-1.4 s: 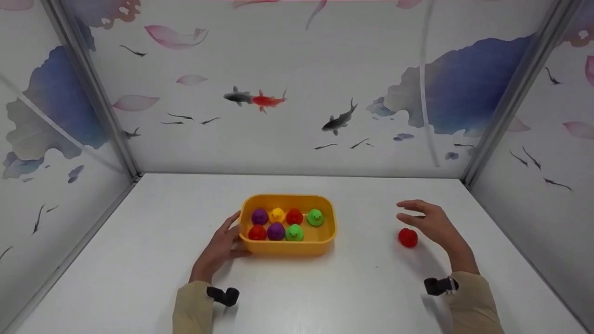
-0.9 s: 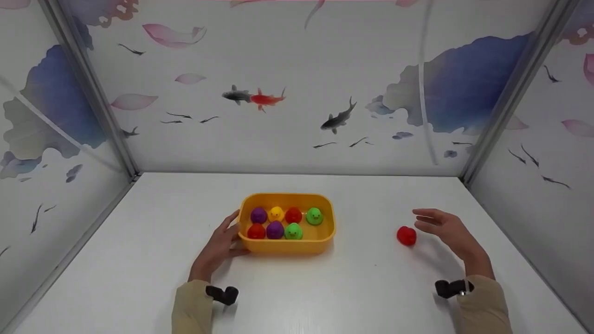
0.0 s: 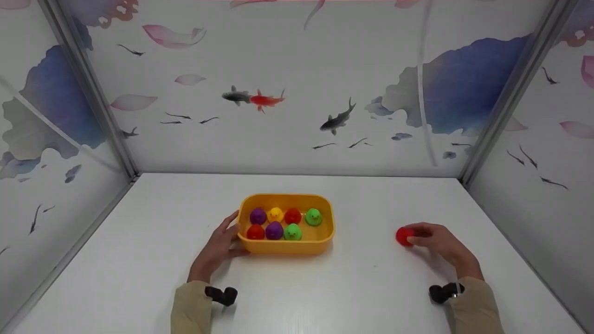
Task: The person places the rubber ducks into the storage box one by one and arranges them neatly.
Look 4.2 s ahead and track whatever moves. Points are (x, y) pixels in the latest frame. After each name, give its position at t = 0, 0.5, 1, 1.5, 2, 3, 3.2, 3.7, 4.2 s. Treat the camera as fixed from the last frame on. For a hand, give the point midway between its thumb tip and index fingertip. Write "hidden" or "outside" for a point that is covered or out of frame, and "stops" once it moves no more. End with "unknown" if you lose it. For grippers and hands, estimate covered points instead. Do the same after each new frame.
red rubber duck: (405, 237) (404, 227) (383, 216) (362, 211) (330, 212) (316, 229) stops
right hand: (409, 234) (407, 225) (388, 215) (365, 210) (333, 211) (318, 224) stops

